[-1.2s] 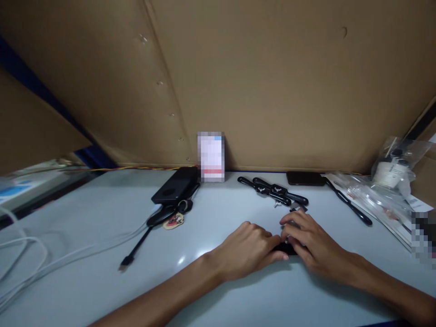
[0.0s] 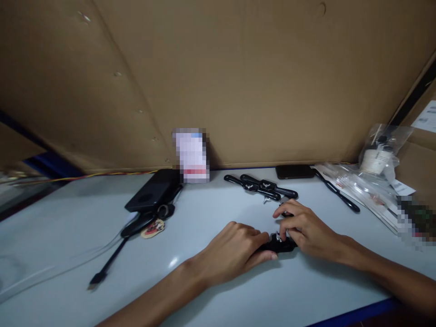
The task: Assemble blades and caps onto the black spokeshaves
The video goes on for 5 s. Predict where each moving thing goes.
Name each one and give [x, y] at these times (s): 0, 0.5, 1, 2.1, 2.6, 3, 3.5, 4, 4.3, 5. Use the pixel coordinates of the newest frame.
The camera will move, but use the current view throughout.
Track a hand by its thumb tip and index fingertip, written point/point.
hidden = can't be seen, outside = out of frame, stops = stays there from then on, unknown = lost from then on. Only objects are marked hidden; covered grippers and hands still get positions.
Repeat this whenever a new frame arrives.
black spokeshave: [279, 243] [278, 243] [279, 242] [277, 244] [276, 243] [276, 244] [274, 243] [276, 241] [277, 239] [302, 184]
silver thumb screw: [278, 237] [273, 237] [271, 237] [275, 232] [272, 230] [274, 233] [273, 230] [269, 204] stops
left hand: [280, 256]/[259, 254] [278, 255]/[257, 254] [277, 255]/[257, 254] [280, 254]/[263, 251] [280, 253]/[267, 246] [280, 253]/[262, 250] [280, 254]/[262, 251] [280, 246]/[262, 249] [279, 246]/[260, 249] [254, 205]/[256, 192]
right hand: [290, 228]/[280, 244] [286, 228]/[281, 243] [286, 231]/[279, 247] [272, 239]/[273, 235] [276, 232]/[268, 235] [278, 234]/[274, 237] [278, 233]/[273, 236] [282, 227]/[273, 237] [281, 225]/[272, 231] [309, 191]/[297, 182]

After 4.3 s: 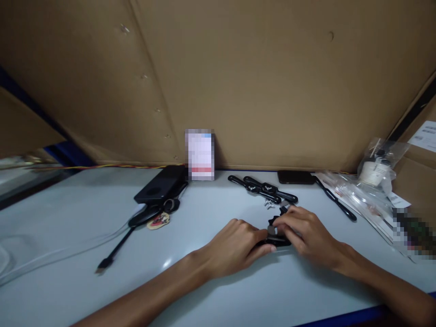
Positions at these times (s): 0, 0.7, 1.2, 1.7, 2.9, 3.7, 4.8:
black spokeshave: [277, 238] [303, 188] [330, 195] [325, 204] stops
black spokeshave: [253, 188] [253, 188] [253, 188] [253, 188] [247, 223] [261, 226] [262, 225]
left hand: [278, 247]/[259, 250] [257, 206]/[259, 194] [265, 228]/[274, 206] [264, 232]/[276, 222] [233, 198]/[245, 197] [252, 218]/[256, 225] [249, 223]/[259, 225]
right hand: [281, 227]/[272, 232] [309, 197]/[298, 188] [324, 201]/[323, 196] [326, 199]/[321, 197] [274, 235]/[271, 231] [258, 234]/[266, 233] [260, 229]/[265, 236]

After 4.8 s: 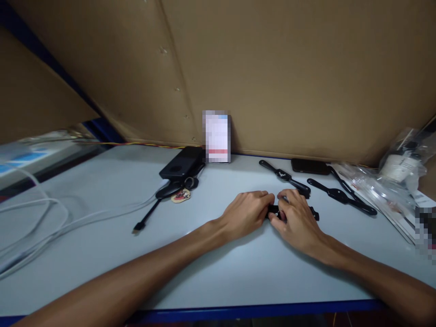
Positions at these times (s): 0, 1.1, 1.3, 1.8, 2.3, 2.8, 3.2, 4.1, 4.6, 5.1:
right hand: [272, 213]/[277, 220] [290, 217]/[275, 224] [289, 214]/[276, 220] [291, 213]/[274, 220] [289, 216]/[267, 219] [290, 215]/[269, 221] [273, 216]/[269, 217] [275, 215]/[270, 219] [274, 221]/[269, 218] [278, 210]/[269, 213]

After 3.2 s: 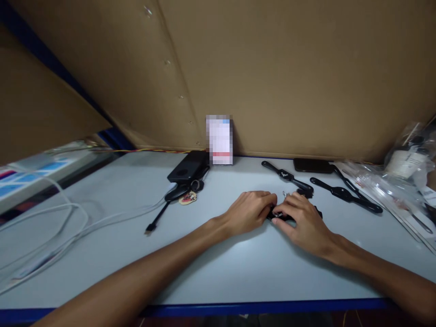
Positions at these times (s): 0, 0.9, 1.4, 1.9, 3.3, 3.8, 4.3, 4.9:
black spokeshave: [276, 213] [277, 213] [279, 215] [276, 215] [279, 217] [283, 217] [281, 220] [283, 228]
left hand: [267, 205]/[273, 213] [267, 206]/[272, 212] [267, 207]/[272, 211] [266, 206]/[272, 212] [268, 204]/[273, 211] [283, 221]/[277, 215] [279, 228]/[274, 217] [281, 219]/[275, 223]
right hand: [276, 216]/[272, 217] [278, 215]/[273, 219] [277, 221]/[272, 217] [281, 210]/[272, 212] [288, 206]/[290, 205] [292, 203]/[294, 202] [322, 199]/[320, 200] [320, 180]/[320, 182]

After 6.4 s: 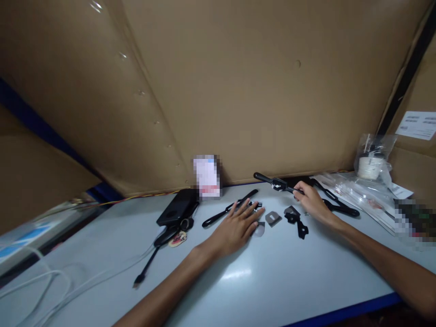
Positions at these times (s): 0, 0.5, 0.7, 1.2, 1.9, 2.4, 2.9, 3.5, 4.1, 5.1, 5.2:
black spokeshave: [279, 185] [275, 233] [259, 237] [256, 237] [258, 238] [271, 238] [273, 236] stops
slotted steel blade: [259, 229] [247, 214] stops
black spokeshave cap: [255, 206] [248, 201] stops
black spokeshave cap: [292, 217] [292, 217] [292, 217] [292, 217] [283, 210] [265, 206] stops
left hand: [258, 224]/[264, 209] [244, 209]/[253, 198] [248, 207]/[254, 197] [257, 217]/[263, 219] [252, 247]/[246, 239] [275, 245]/[267, 241] [270, 242]/[277, 233] [270, 239]/[276, 230] [271, 242]/[277, 231] stops
right hand: [295, 192]/[294, 194] [281, 217]/[295, 221] [279, 233]/[280, 230] [292, 201]/[286, 199] [292, 210]/[283, 208] [273, 231]/[276, 231] [280, 240]/[280, 235] [278, 235]/[280, 237] [281, 217]/[284, 224] [289, 228]/[277, 241] [288, 229]/[279, 243]

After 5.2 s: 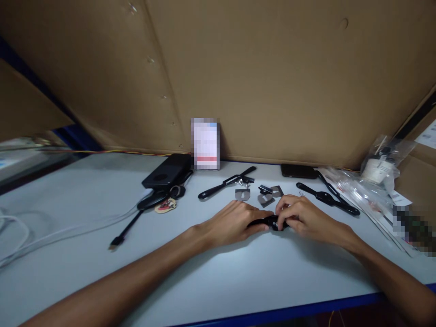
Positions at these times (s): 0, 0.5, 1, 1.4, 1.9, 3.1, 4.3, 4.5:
slotted steel blade: hidden hidden hidden hidden hidden [292, 216] [274, 210] [275, 201]
left hand: [269, 226]/[274, 220] [268, 227]/[273, 220] [269, 227]/[273, 220] [269, 226]/[272, 219] [269, 226]/[273, 220] [268, 231]/[270, 219] [268, 230]/[270, 220] [265, 229]/[272, 200]
right hand: [288, 217]/[277, 229] [288, 216]/[276, 227] [290, 216]/[278, 229] [289, 217]/[280, 231] [284, 218]/[270, 227] [285, 201]/[281, 198] [288, 193]/[281, 189] [291, 189]/[281, 183]

